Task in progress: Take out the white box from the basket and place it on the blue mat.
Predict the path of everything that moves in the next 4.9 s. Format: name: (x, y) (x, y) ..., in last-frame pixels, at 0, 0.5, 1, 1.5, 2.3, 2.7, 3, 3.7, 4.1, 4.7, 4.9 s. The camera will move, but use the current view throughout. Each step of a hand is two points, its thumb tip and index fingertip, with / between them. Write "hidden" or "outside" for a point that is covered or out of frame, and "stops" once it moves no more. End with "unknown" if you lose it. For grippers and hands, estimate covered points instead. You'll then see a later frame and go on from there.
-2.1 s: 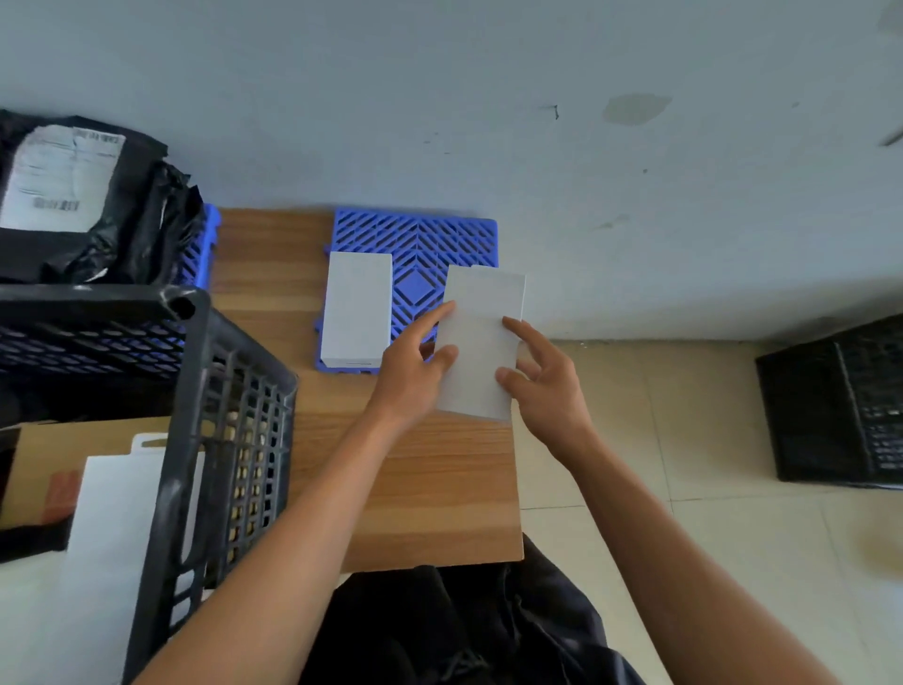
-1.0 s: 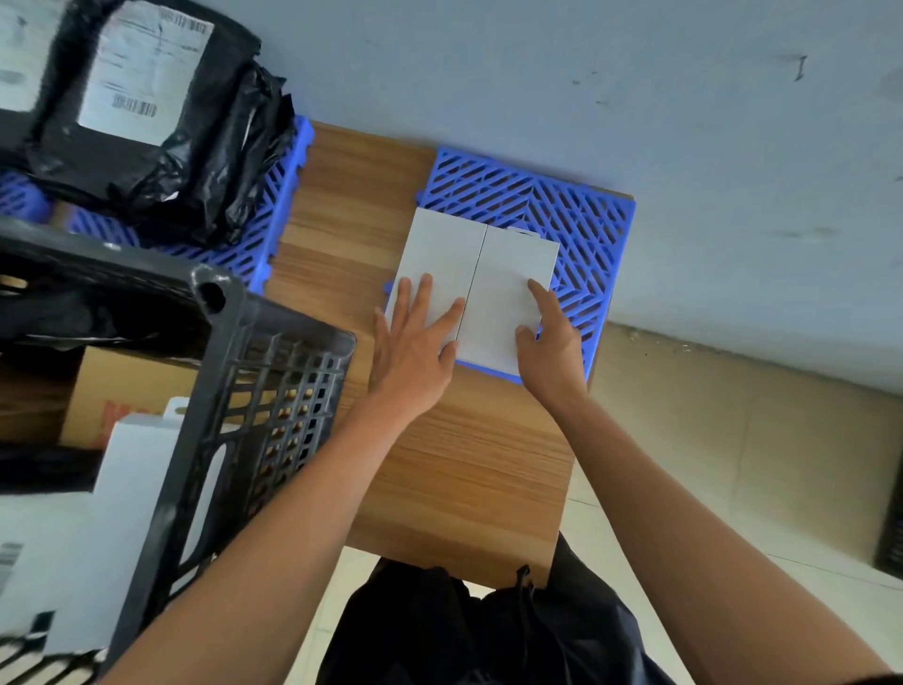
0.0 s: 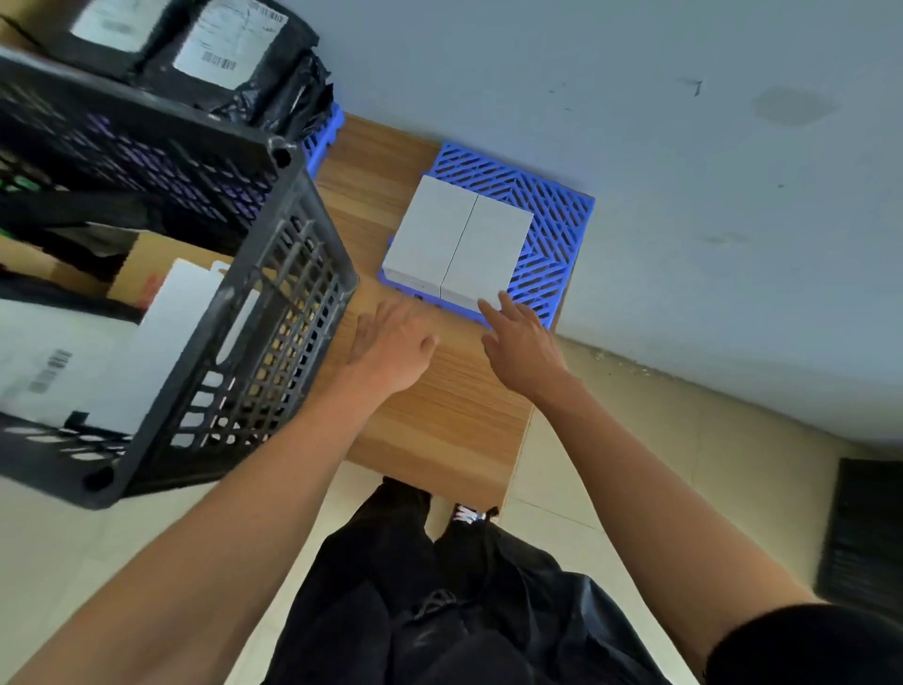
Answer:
white box with hang tab: (158, 343) (158, 343) (158, 343) (158, 343) (172, 352) (102, 315) outside outside (345, 542) (619, 564) (641, 470)
left hand: (433, 333)/(428, 313) (356, 400)/(342, 354) (23, 464)/(44, 408) outside (184, 308)/(192, 253) (143, 274)/(160, 199) (13, 173)/(8, 76) outside/(19, 104) (344, 485)/(396, 353) (574, 515)/(615, 423) (607, 442)/(641, 358)
right hand: (490, 335)/(485, 300) (429, 388)/(400, 341) (196, 404)/(142, 346) (80, 405)/(42, 344) (159, 270)/(144, 210) (158, 277)/(152, 216) (83, 251)/(86, 180) (72, 321)/(100, 254) (398, 563)/(472, 564) (585, 572)/(706, 552) (608, 491)/(717, 460)

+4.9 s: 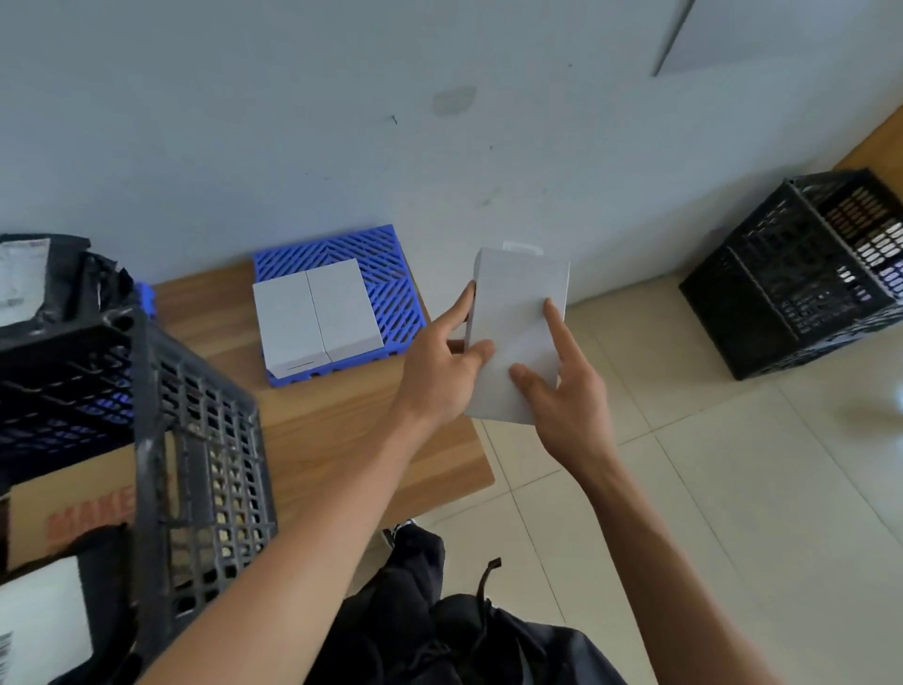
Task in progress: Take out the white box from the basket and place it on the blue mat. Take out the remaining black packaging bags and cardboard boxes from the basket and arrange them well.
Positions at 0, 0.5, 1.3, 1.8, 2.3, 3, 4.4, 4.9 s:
white box with hang tab: (515, 333) (455, 285) (398, 295) stops
black mailer bag with white label: (49, 614) (49, 614) (49, 614) (49, 614) (49, 614) (49, 614) (49, 614) outside
left hand: (491, 338)/(470, 277) (429, 285)/(413, 246) (362, 323)/(342, 298) (363, 324)/(341, 299) (371, 350)/(354, 327) (365, 427)/(326, 412) outside outside
right hand: (516, 369)/(550, 299) (467, 309)/(469, 248) (419, 301)/(404, 268) (414, 301)/(402, 271) (424, 336)/(410, 312) (410, 394)/(381, 385) outside outside

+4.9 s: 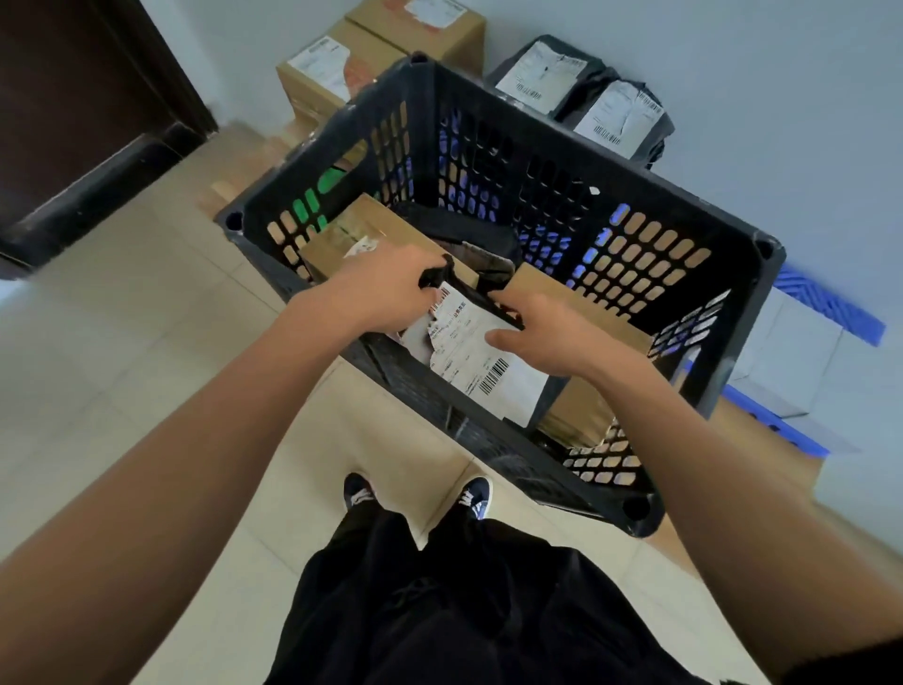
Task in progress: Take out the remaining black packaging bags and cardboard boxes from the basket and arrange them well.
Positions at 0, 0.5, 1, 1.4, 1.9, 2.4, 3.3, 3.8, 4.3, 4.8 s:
black mailer bag with white label: (477, 353) (487, 361) (498, 355) (536, 275) (541, 174) (592, 125) (578, 42) (550, 70) (548, 49) (538, 46)
left hand: (437, 286)/(444, 259) (433, 291)/(458, 259) (414, 255)/(443, 230) (422, 198)/(435, 116) (474, 172)/(491, 85) (528, 114)/(557, 63) (548, 43)/(558, 16) (521, 80)/(533, 53) (532, 41)/(540, 16) (516, 46)/(525, 41)
right hand: (489, 331)/(492, 290) (473, 340)/(481, 313) (479, 330)/(493, 306) (533, 253)/(550, 238) (556, 162)/(567, 160) (619, 143)/(645, 97) (587, 49)/(614, 18) (553, 78)/(577, 49) (557, 59)/(572, 36) (523, 90)/(513, 67)

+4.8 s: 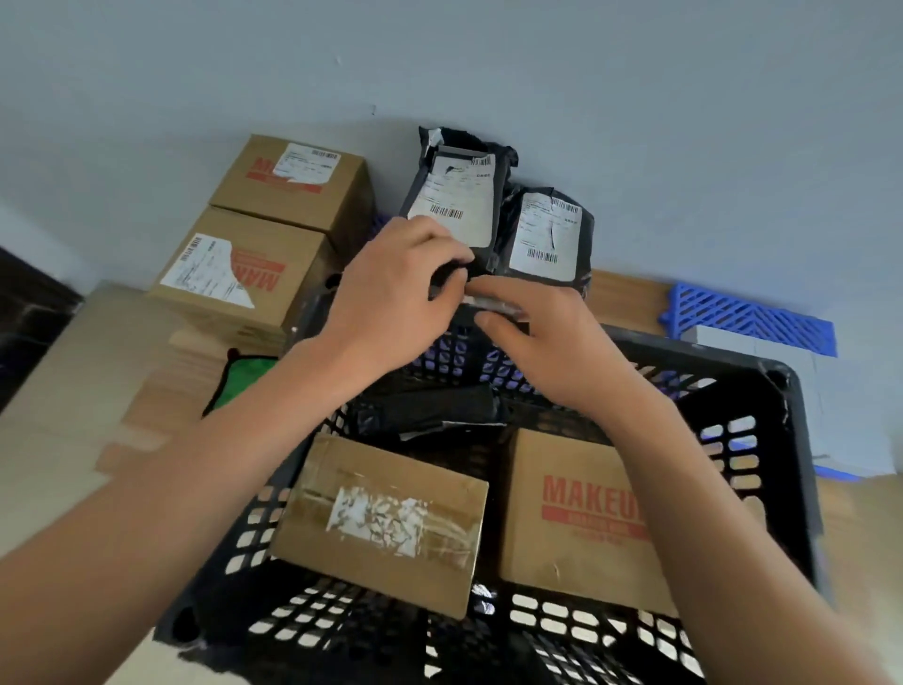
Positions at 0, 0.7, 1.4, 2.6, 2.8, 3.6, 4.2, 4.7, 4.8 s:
black mailer bag with torn label: (427, 411) (464, 405) (485, 398) (483, 487) (487, 534) (643, 345) (586, 183) (556, 215) (550, 218)
left hand: (459, 268)/(463, 253) (443, 429)/(451, 383) (460, 405)/(483, 348) (387, 489)/(410, 417) (393, 540)/(400, 438) (572, 329)/(565, 277) (544, 212)/(556, 168) (532, 257)/(537, 230) (525, 263)/(532, 239)
right hand: (486, 313)/(462, 286) (488, 431)/(470, 390) (516, 417)/(513, 372) (552, 583)/(670, 491) (565, 612)/(667, 529) (685, 381)/(744, 309) (600, 212)/(618, 174) (561, 258)/(567, 221) (556, 266)/(561, 227)

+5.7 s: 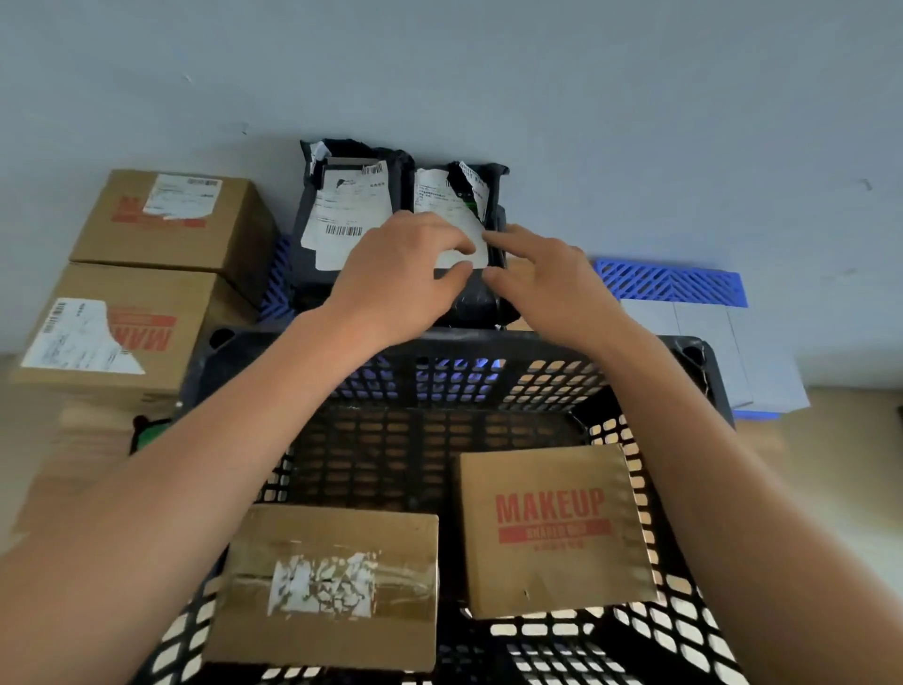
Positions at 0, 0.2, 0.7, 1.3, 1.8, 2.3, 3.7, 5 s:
cardboard box printed MAKEUP: (555, 530) (555, 530) (549, 519) (537, 505) (555, 501) (523, 589) (332, 574) (44, 489)
left hand: (467, 257)/(469, 243) (474, 323)/(483, 306) (472, 469)/(461, 421) (487, 458)/(463, 418) (448, 561)/(430, 472) outside outside outside
right hand: (489, 265)/(487, 224) (554, 330)/(544, 297) (576, 498)/(592, 453) (599, 485)/(629, 429) (713, 515)/(684, 512) outside outside outside/(234, 603)

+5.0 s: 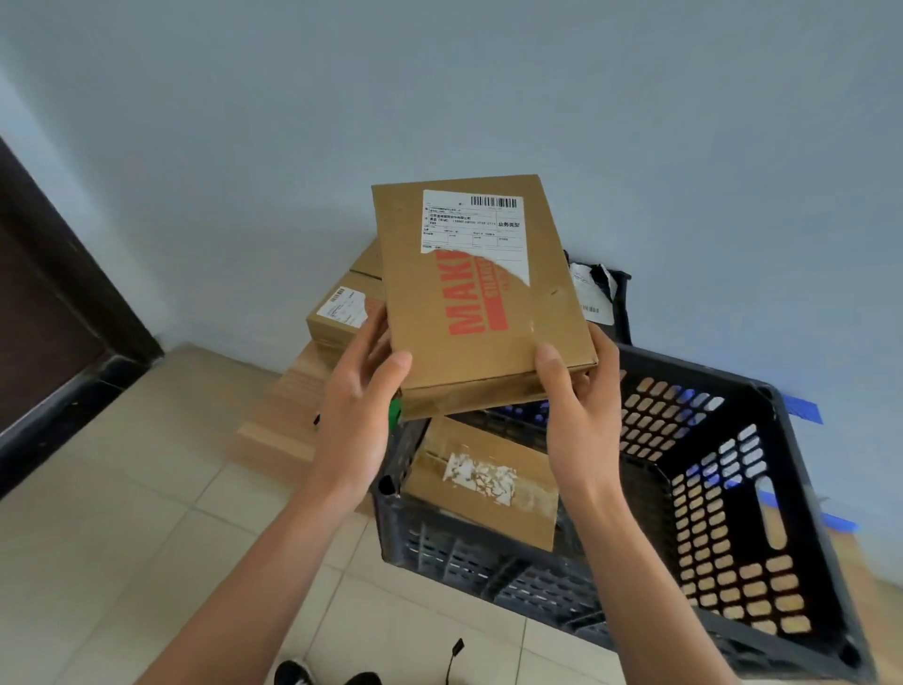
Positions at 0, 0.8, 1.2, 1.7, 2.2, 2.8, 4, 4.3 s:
cardboard box printed MAKEUP: (480, 292) (254, 255) (312, 242) (339, 232) (337, 209) (377, 209) (384, 218) (384, 218)
left hand: (414, 351)/(396, 301) (210, 305)/(215, 271) (278, 274)/(287, 251) (313, 278)/(323, 254) (314, 228)/(316, 201) (337, 230)/(348, 211) (340, 239)/(349, 224) (327, 243)/(339, 236)
right hand: (548, 343)/(577, 318) (294, 299)/(345, 282) (356, 275)/(392, 274) (390, 255)/(424, 254) (315, 245)/(373, 239) (413, 256)/(427, 242) (388, 254)/(400, 239) (361, 251)/(371, 236)

